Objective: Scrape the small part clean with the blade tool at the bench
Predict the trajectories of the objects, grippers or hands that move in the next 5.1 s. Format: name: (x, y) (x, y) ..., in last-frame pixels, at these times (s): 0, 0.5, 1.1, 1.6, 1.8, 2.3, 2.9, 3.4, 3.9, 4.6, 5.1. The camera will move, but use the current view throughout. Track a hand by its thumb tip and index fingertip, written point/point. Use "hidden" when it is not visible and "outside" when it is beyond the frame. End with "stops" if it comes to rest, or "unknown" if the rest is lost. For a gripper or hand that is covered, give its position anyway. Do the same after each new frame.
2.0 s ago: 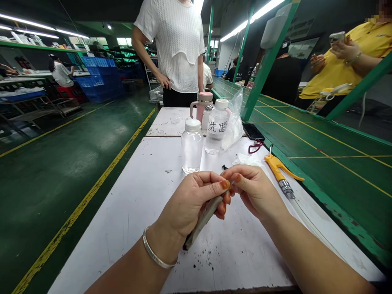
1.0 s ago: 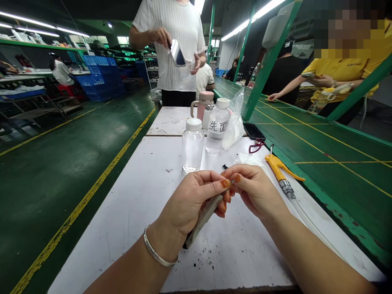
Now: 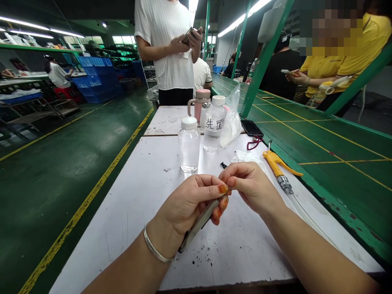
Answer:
grey metal utility knife: (200, 223) (201, 223) (199, 222) (200, 224) (200, 225) (202, 226) (204, 228) (207, 228) hidden hidden hidden
left hand: (228, 187)/(224, 195) (231, 188)/(226, 196) (230, 186)/(225, 195) (230, 189)/(226, 197) (231, 190)/(227, 197) (232, 190)/(229, 198) (235, 193)/(232, 202) (243, 199)/(238, 209) (258, 216)/(253, 225) (251, 214)/(255, 226) (249, 213)/(252, 223)
right hand: (222, 179)/(223, 184) (222, 182)/(224, 185) (226, 178)/(223, 184) (223, 183)/(225, 187) (223, 184)/(226, 188) (223, 184)/(227, 187) (224, 184)/(230, 190) (239, 195)/(233, 193) (261, 215)/(237, 195) unknown

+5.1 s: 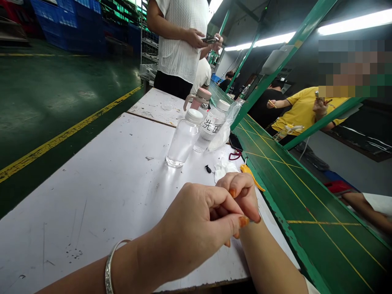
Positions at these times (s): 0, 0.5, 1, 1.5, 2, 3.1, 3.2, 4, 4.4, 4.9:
left hand: (244, 219)/(244, 228) (244, 216)/(244, 227) (229, 200)/(234, 207) (236, 207)/(231, 213) (233, 206)/(227, 216) (231, 197)/(222, 206) (231, 198)/(222, 206) (233, 200)/(222, 209) (234, 199)/(222, 208) (233, 197)/(224, 207)
right hand: (209, 184)/(201, 176) (214, 184)/(207, 176) (235, 196)/(229, 192) (231, 199)/(227, 196) (232, 203)/(226, 198) (224, 191)/(225, 193) (223, 192)/(226, 194) (224, 194)/(225, 196) (224, 194)/(228, 196) (227, 189)/(227, 193)

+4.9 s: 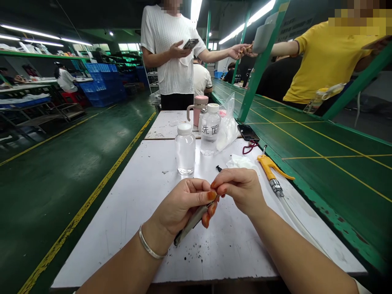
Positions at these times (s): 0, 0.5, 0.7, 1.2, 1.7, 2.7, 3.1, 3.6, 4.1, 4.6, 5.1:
grey metal utility knife: (192, 221) (187, 211) (183, 204) (189, 196) (213, 193) (216, 182) (214, 181) (217, 181) (217, 178) (218, 175) (215, 177)
left hand: (218, 192)/(213, 202) (204, 178)/(204, 187) (196, 174)/(196, 181) (190, 168)/(189, 171) (192, 167)/(191, 170) (193, 168)/(185, 164) (194, 166)/(187, 165) (198, 169)/(193, 168) stops
right hand: (213, 187)/(213, 189) (213, 176)/(209, 179) (211, 171)/(207, 177) (191, 201)/(188, 208) (208, 174)/(201, 189) (212, 170)/(202, 182) (204, 178)/(201, 186) (205, 178)/(204, 185) (208, 177)/(207, 180) (210, 175)/(209, 175) (208, 178)/(206, 180)

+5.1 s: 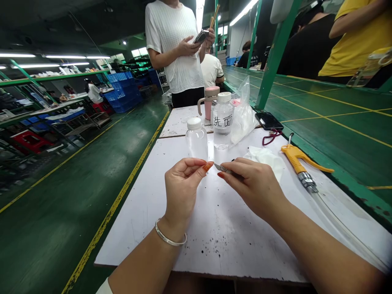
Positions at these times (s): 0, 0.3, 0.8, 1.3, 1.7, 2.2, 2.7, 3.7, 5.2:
grey metal utility knife: (230, 171) (230, 171) (232, 171) (232, 170) (232, 168) (231, 171) (231, 171) (230, 172) (253, 176)
left hand: (211, 164)/(206, 164) (213, 166)/(208, 164) (215, 166)/(209, 166) (215, 168)/(211, 167) (215, 167)/(208, 166) (213, 167)/(209, 166) (213, 167)/(208, 166) (210, 166)/(205, 165) (219, 176)/(218, 168)
right hand: (221, 172)/(220, 175) (223, 171)/(219, 171) (225, 170)/(223, 170) (226, 170)/(224, 170) (227, 169)/(225, 167) (225, 171)/(223, 170) stops

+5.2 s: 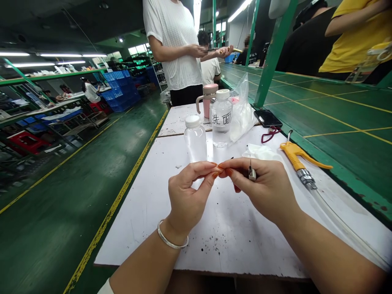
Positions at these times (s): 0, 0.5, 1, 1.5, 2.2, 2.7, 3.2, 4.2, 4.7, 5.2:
grey metal utility knife: (252, 173) (252, 179) (253, 179) (252, 179) (249, 186) (231, 165) (234, 176) (240, 201) (245, 203) (248, 205)
left hand: (218, 174)/(217, 166) (216, 174)/(214, 166) (216, 176)/(215, 167) (215, 176)/(213, 170) (216, 177)/(216, 169) (211, 173)/(209, 165) (210, 176)/(209, 165) (210, 176)/(208, 167) (211, 178)/(209, 165) (213, 179)/(212, 167)
right hand: (228, 171)/(219, 169) (227, 170)/(218, 166) (227, 171)/(218, 168) (224, 175)/(215, 168) (241, 156)/(216, 159) (228, 164)/(211, 165) (224, 179)/(213, 151) (221, 173)/(204, 158) (222, 173)/(202, 161) (223, 174)/(202, 162)

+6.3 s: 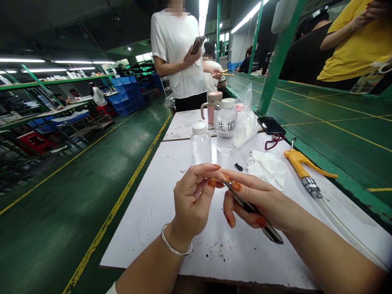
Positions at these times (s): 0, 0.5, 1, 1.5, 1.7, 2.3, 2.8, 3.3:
grey metal utility knife: (252, 211) (251, 210) (248, 204) (247, 195) (245, 196) (229, 181) (226, 180) (226, 179)
left hand: (216, 182)/(221, 170) (206, 168)/(200, 159) (204, 167)/(202, 158) (209, 169)/(202, 158) (212, 172)/(202, 158) (217, 178)/(210, 163) (218, 182)/(214, 166) (219, 181)/(215, 166)
right hand: (228, 181)/(207, 170) (226, 180)/(206, 169) (222, 179)/(210, 168) (232, 165)/(228, 191) (229, 170)/(223, 194) (227, 178)/(227, 202) (226, 177)/(236, 204) (227, 179)/(235, 205)

